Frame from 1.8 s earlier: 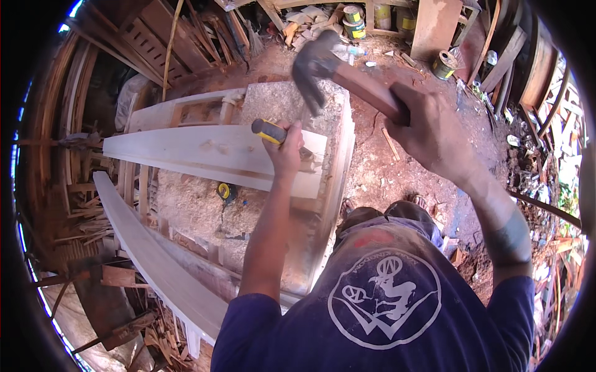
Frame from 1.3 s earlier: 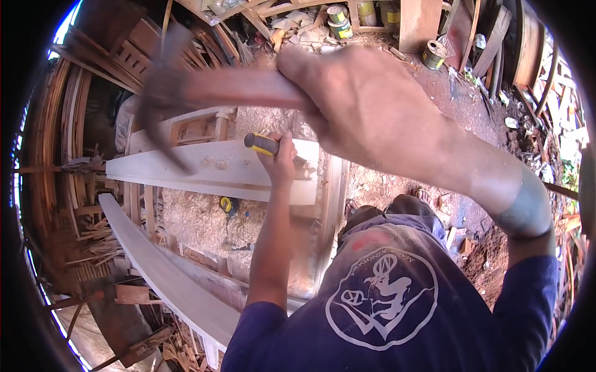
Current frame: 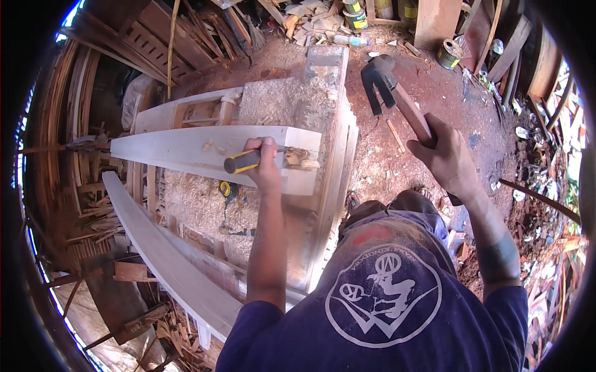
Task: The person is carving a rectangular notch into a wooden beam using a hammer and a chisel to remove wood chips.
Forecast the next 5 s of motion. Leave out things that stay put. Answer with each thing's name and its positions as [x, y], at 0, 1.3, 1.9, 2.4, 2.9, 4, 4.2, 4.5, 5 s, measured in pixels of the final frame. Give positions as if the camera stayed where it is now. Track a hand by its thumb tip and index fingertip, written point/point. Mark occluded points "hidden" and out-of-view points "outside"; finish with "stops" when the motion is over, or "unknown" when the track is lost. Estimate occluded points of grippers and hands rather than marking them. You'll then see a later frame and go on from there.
claw hammer with wooden handle: [412, 113] [357, 119] [249, 145] [295, 130] [375, 118] [299, 168] [255, 190] [266, 155] [375, 115]
chisel with yellow and black handle: [260, 157] [270, 150] [271, 146] [272, 144] [275, 193] [268, 163] [267, 158] [265, 138] [273, 147]
left hand: [266, 139]/[264, 148] [279, 139]/[277, 145] [282, 137]/[278, 129] [284, 137]/[281, 134] [285, 174]/[286, 181] [287, 149]/[284, 151] [284, 150]/[282, 152] [282, 140]/[281, 137] [288, 149]/[277, 143]
right hand: [417, 143]/[427, 138] [384, 139]/[388, 132] [304, 146]/[300, 132] [334, 137]/[329, 123] [396, 145]/[399, 137] [334, 169]/[324, 151] [310, 173]/[295, 148] [319, 151]/[307, 136] [397, 142]/[394, 132]

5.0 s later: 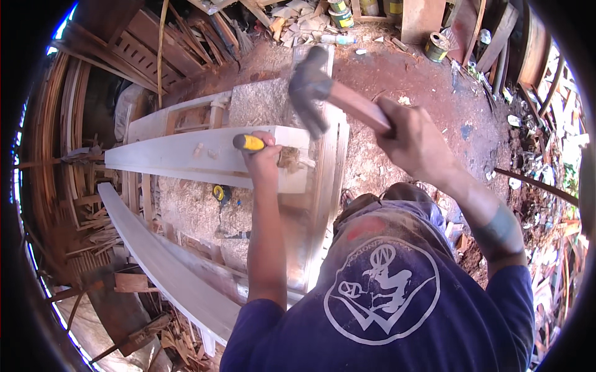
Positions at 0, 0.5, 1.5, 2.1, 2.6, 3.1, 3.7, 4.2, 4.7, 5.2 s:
claw hammer with wooden handle: [360, 107] [413, 114] [304, 126] [293, 138] [273, 114] [359, 109] [431, 121] [354, 114] [249, 88] [342, 99]
chisel with yellow and black handle: [264, 146] [248, 151] [264, 149] [268, 146] [267, 139] [268, 154] [234, 145] [262, 146] [261, 147] [269, 189]
left hand: [278, 148]/[267, 142] [266, 153]/[256, 146] [274, 148]/[269, 144] [280, 142]/[277, 137] [281, 147]/[273, 141] [286, 154]/[280, 154] [241, 125]/[242, 144] [270, 130]/[268, 146] [269, 130]/[270, 141] [276, 162]/[275, 172]
right hand: [384, 132]/[381, 123] [420, 138]/[426, 132] [340, 148]/[339, 133] [326, 140]/[318, 125] [321, 130]/[311, 108] [381, 136]/[380, 125] [420, 139]/[428, 141] [375, 135]/[378, 126] [298, 104]/[292, 78] [365, 127]/[360, 115]

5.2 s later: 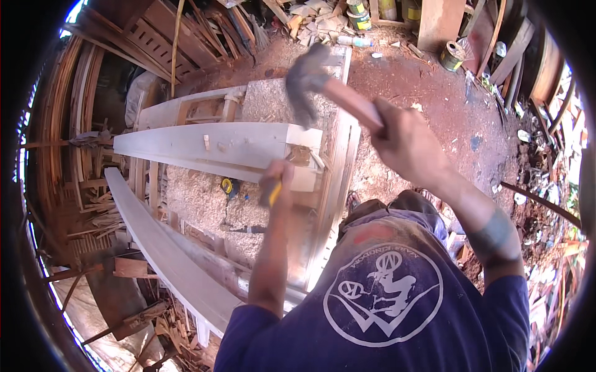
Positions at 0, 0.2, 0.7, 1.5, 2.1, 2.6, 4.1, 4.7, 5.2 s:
claw hammer with wooden handle: [356, 104] [382, 101] [276, 45] [331, 121] [369, 114] [288, 145] [402, 132] [429, 144] [399, 148]
chisel with yellow and black handle: [277, 187] [254, 169] [271, 156] [273, 163] [269, 156] hidden [264, 172] [241, 167] [272, 156]
left hand: [287, 161]/[285, 170] [264, 148]/[264, 161] [279, 138]/[278, 152] [281, 149]/[283, 156] [277, 140]/[275, 154] [272, 153]/[271, 150] [268, 154]/[268, 165] [244, 149]/[246, 163] [279, 138]/[279, 148]
right hand: [377, 134]/[373, 121] [395, 126]/[396, 120] [336, 98]/[337, 74] [367, 139]/[363, 128] [387, 138]/[386, 131] [318, 142]/[308, 124] [407, 157]/[416, 153] [423, 164]/[432, 165] [405, 168]/[411, 166]

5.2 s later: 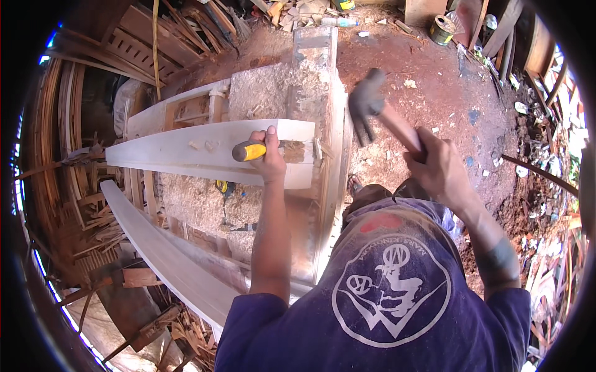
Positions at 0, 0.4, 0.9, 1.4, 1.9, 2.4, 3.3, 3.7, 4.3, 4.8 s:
claw hammer with wooden handle: [402, 130] [299, 152] [308, 125] [460, 159] [456, 186] [494, 219] [464, 206] [459, 197] [447, 176] [489, 190]
chisel with yellow and black handle: [264, 150] [260, 146] [264, 144] [319, 182] [357, 159] [354, 150] [355, 148] [352, 148] [343, 151] [341, 151]
left hand: [269, 130]/[270, 141] [273, 129]/[271, 138] [267, 127]/[269, 131] [335, 161]/[330, 166] [363, 159]/[362, 152] [366, 146]/[361, 144] [358, 146]/[358, 142] [358, 146]/[355, 142] [350, 147]/[348, 142] [349, 150]/[346, 146]
right hand: [410, 152]/[417, 149] [328, 149]/[317, 132] [354, 134]/[344, 117] [449, 171]/[454, 175] [442, 195]/[446, 201] [472, 200]/[469, 205] [442, 193]/[443, 192] [436, 190]/[435, 192] [433, 191]/[432, 182] [476, 184]/[475, 191]

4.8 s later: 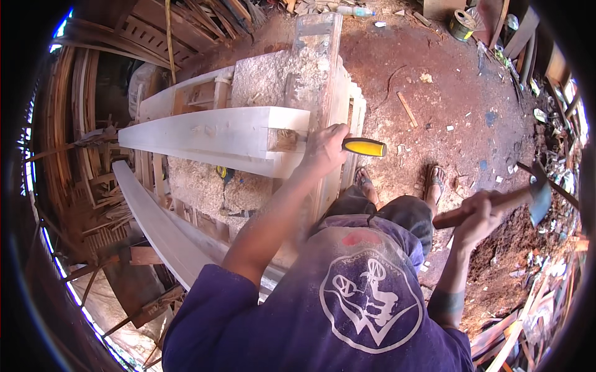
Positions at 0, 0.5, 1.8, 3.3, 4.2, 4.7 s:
claw hammer with wooden handle: [495, 204] [480, 217] [460, 191] [440, 201] [450, 178] [450, 180]
chisel with yellow and black handle: [339, 143] [334, 137] [348, 155] [333, 145] [231, 132] [256, 119]
left hand: [348, 142]/[345, 138] [342, 139]/[339, 132] [360, 156]/[360, 148] [342, 146]/[341, 138] [243, 115]/[236, 129] [259, 107]/[259, 117]
right hand: [483, 195]/[479, 202] [464, 200]/[464, 199] [443, 193]/[445, 200] [418, 196]/[419, 197] [434, 186]/[438, 191] [434, 185]/[438, 190]

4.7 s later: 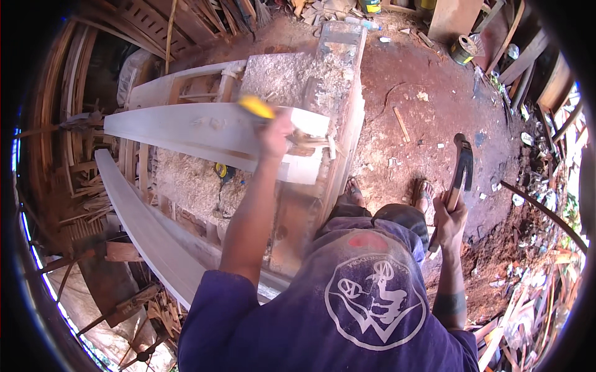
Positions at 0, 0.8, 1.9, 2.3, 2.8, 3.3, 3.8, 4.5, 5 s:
claw hammer with wooden handle: [453, 193] [444, 192] [272, 139] [432, 138] [448, 189] [454, 200] [454, 202] [435, 200] [461, 213]
chisel with yellow and black handle: [274, 120] [269, 145] [257, 143] [270, 151] [272, 166] [361, 155] [370, 163] [363, 160] [361, 163]
left hand: [278, 107]/[277, 119] [285, 136]/[272, 147] [290, 139]/[285, 144] [289, 144]/[281, 151] [291, 152]/[284, 160] [374, 155]/[368, 149] [379, 166]/[375, 160] [373, 164]/[370, 157] [370, 168]/[366, 162]
right hand: [439, 197]/[442, 202] [429, 197]/[436, 205] [329, 137]/[327, 116] [436, 161]/[438, 157] [438, 198]/[440, 200] [441, 206]/[443, 214] [439, 208]/[442, 215] [423, 218]/[423, 220] [445, 217]/[445, 220]

